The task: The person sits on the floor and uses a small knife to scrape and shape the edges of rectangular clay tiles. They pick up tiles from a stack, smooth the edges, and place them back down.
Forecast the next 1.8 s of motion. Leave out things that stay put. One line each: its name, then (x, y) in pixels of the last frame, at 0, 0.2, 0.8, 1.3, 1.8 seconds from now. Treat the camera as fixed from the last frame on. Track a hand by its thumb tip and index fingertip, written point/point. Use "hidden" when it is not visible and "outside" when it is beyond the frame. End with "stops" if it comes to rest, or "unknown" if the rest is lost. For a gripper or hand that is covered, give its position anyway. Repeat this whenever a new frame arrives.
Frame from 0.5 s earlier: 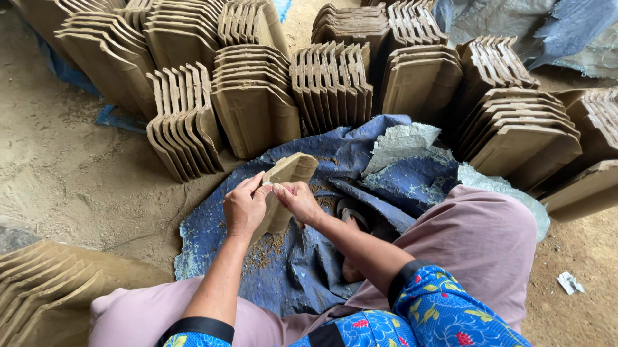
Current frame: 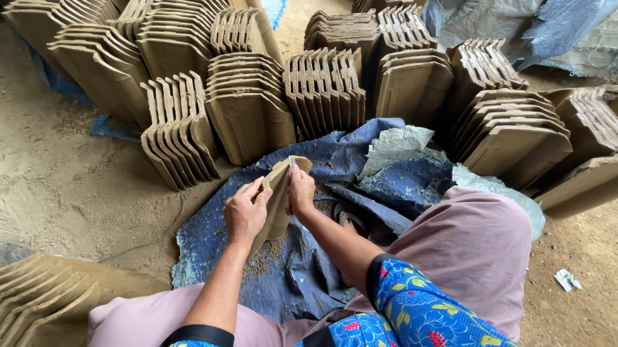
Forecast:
small knife: (294, 171) (271, 179) (323, 186) (319, 186) (314, 185)
left hand: (270, 190)/(262, 177) (263, 186)/(256, 175) (259, 190)/(254, 177) (253, 197)/(251, 186) (255, 200)/(255, 191)
right hand: (293, 168)/(287, 180) (274, 176)/(270, 189) (302, 170)/(306, 176) (314, 181)/(319, 186) (315, 190)/(315, 193)

